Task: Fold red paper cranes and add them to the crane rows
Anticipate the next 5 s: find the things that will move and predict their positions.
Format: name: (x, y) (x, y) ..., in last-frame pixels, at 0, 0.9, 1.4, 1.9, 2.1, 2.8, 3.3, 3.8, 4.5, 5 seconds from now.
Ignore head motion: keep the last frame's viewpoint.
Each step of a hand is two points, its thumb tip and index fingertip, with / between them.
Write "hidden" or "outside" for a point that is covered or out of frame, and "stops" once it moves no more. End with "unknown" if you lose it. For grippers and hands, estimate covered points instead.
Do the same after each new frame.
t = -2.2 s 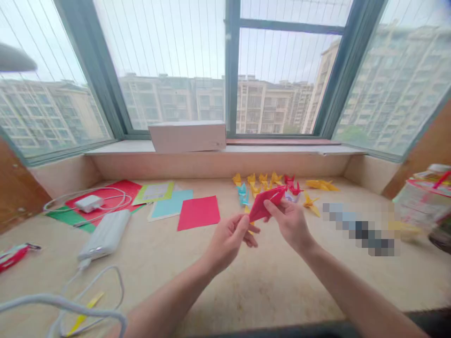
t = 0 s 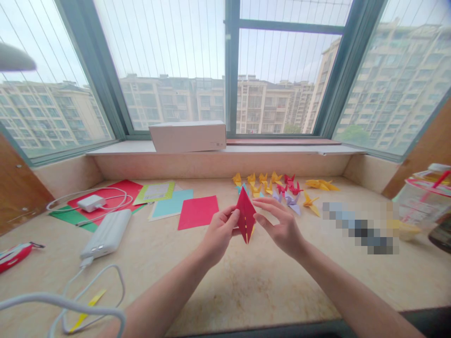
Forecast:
partly folded red paper crane: (245, 214) (243, 212) (241, 213) (245, 223) (246, 223) (248, 226) (249, 217) (248, 221) (242, 218) (241, 220)
left hand: (242, 210)/(248, 209) (243, 210)/(236, 203) (243, 212)/(229, 204) (248, 223)/(244, 216) (247, 223)/(246, 216) (251, 222)/(248, 219) (252, 220)/(256, 217) (254, 220)/(256, 218) (246, 215)/(249, 215) (242, 210)/(249, 214)
right hand: (257, 216)/(251, 205) (256, 216)/(250, 211) (251, 222)/(248, 208) (253, 220)/(247, 217) (253, 219)/(251, 217) (255, 219)/(251, 223) (254, 214)/(254, 212) (252, 217)/(250, 216) (255, 221)/(243, 216) (253, 225)/(241, 219)

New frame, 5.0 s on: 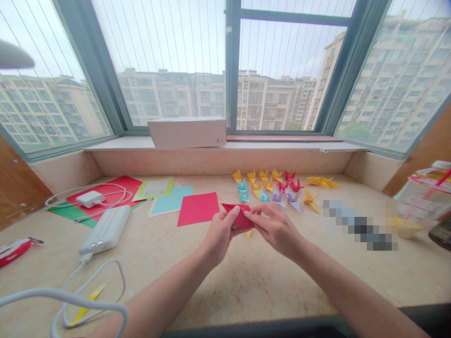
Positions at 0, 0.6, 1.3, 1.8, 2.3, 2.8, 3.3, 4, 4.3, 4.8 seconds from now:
partly folded red paper crane: (241, 217) (243, 217) (239, 210) (236, 209) (240, 205) (238, 205) (239, 206) (238, 208) (240, 213) (246, 218)
left hand: (243, 207)/(250, 211) (246, 210)/(251, 211) (240, 206)/(243, 204) (239, 206)/(244, 204) (250, 216)/(249, 206) (246, 212)/(246, 203) (246, 211)/(248, 205) (242, 212)/(246, 204) (233, 204)/(242, 207) (249, 212)/(249, 213)
right hand: (254, 221)/(241, 216) (251, 212)/(253, 211) (246, 227)/(238, 219) (249, 220)/(246, 220) (255, 215)/(250, 207) (254, 217)/(248, 214) (254, 215)/(251, 210) (252, 220)/(245, 213) (258, 220)/(249, 218) (259, 223)/(255, 221)

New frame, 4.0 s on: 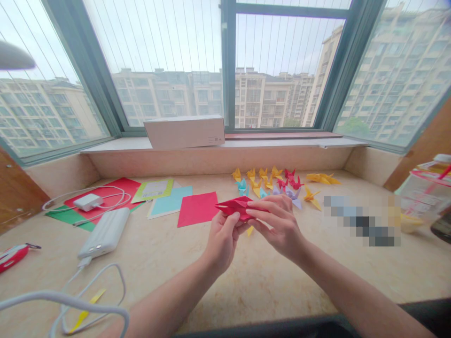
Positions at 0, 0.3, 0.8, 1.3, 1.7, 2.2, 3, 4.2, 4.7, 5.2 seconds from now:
partly folded red paper crane: (238, 208) (240, 213) (246, 218) (246, 215) (245, 214) (248, 213) (251, 210) (252, 216) stops
left hand: (242, 212)/(245, 204) (232, 204)/(242, 207) (249, 212)/(249, 212) (247, 209)/(249, 209) (246, 208)/(249, 207) (251, 213)/(251, 211) (259, 221)/(254, 209) (256, 216)/(259, 218) (256, 217)/(259, 217) (260, 223)/(261, 217)
right hand: (253, 219)/(245, 213) (258, 219)/(249, 218) (260, 222)/(255, 220) (263, 221)/(253, 222) (261, 220)/(250, 217) (258, 220)/(253, 220) (254, 213)/(255, 198) (255, 212)/(262, 187) (253, 210)/(251, 208) (253, 211)/(249, 210)

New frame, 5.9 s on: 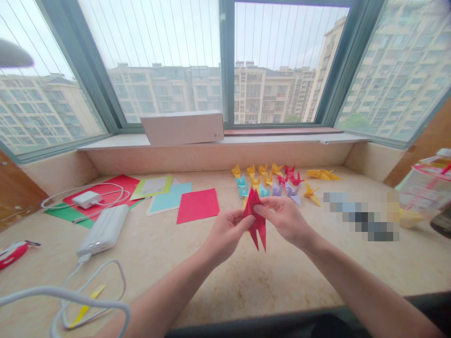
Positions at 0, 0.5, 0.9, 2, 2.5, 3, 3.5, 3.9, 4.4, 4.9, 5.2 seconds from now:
partly folded red paper crane: (255, 216) (255, 215) (248, 210) (246, 207) (244, 203) (239, 202) (239, 203) (238, 202) (240, 201) (248, 210) (245, 214)
left hand: (258, 218)/(262, 217) (256, 214)/(262, 218) (253, 211)/(253, 210) (249, 207)/(250, 208) (256, 215)/(257, 204) (244, 204)/(252, 200) (248, 210)/(251, 200) (245, 209)/(248, 199) (248, 210)/(251, 201) (254, 214)/(259, 206) (252, 212)/(256, 208)
right hand: (253, 208)/(246, 206) (255, 206)/(248, 207) (249, 208)/(245, 206) (248, 211)/(245, 207) (254, 208)/(249, 206) (252, 214)/(245, 210) (252, 214)/(246, 211) (254, 213)/(250, 211) (253, 209)/(252, 210) (256, 204)/(254, 200) (254, 207)/(253, 207)

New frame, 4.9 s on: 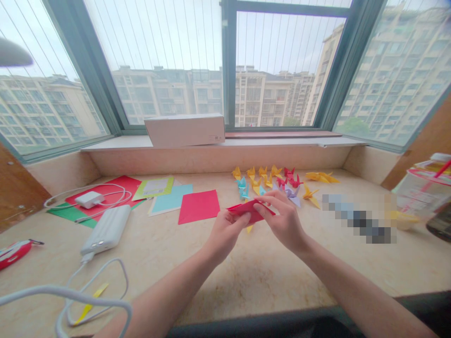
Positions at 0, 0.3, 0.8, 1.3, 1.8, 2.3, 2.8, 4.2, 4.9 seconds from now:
partly folded red paper crane: (249, 210) (246, 215) (243, 215) (242, 214) (241, 216) (244, 215) (249, 216) (253, 224) (244, 202)
left hand: (255, 214)/(259, 207) (253, 213)/(257, 209) (249, 210)/(252, 211) (245, 206)/(248, 211) (245, 207)/(248, 213) (247, 207)/(251, 210) (250, 212)/(248, 214) (250, 218)/(250, 230) (243, 204)/(241, 206)
right hand: (257, 205)/(255, 201) (255, 208)/(254, 208) (257, 210)/(251, 211) (257, 215)/(246, 211) (254, 216)/(247, 214) (253, 209)/(249, 210) (258, 211)/(253, 212) (257, 212)/(256, 219) (246, 211)/(240, 207)

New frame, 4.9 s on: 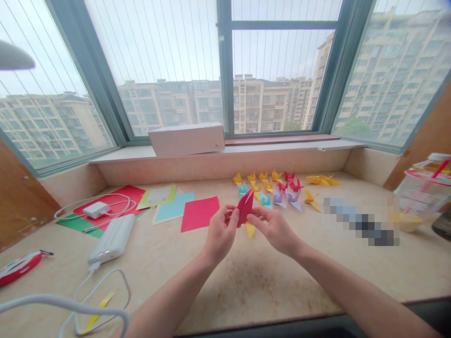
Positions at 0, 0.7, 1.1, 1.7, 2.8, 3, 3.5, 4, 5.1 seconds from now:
partly folded red paper crane: (244, 208) (247, 218) (246, 218) (243, 217) (242, 216) (242, 216) (247, 221) (249, 224) (245, 216)
left hand: (243, 210)/(241, 212) (253, 220)/(255, 216) (253, 219)/(255, 217) (247, 215)/(248, 216) (246, 212)/(249, 214) (247, 213)/(249, 214) (253, 218)/(255, 219) (256, 222)/(259, 224) (249, 216)/(254, 216)
right hand: (247, 217)/(241, 214) (251, 215)/(247, 209) (252, 215)/(256, 222) (252, 218)/(249, 218) (252, 217)/(244, 218) (248, 217)/(245, 206) (249, 216)/(243, 214) (251, 213)/(247, 218) (251, 219)/(250, 219)

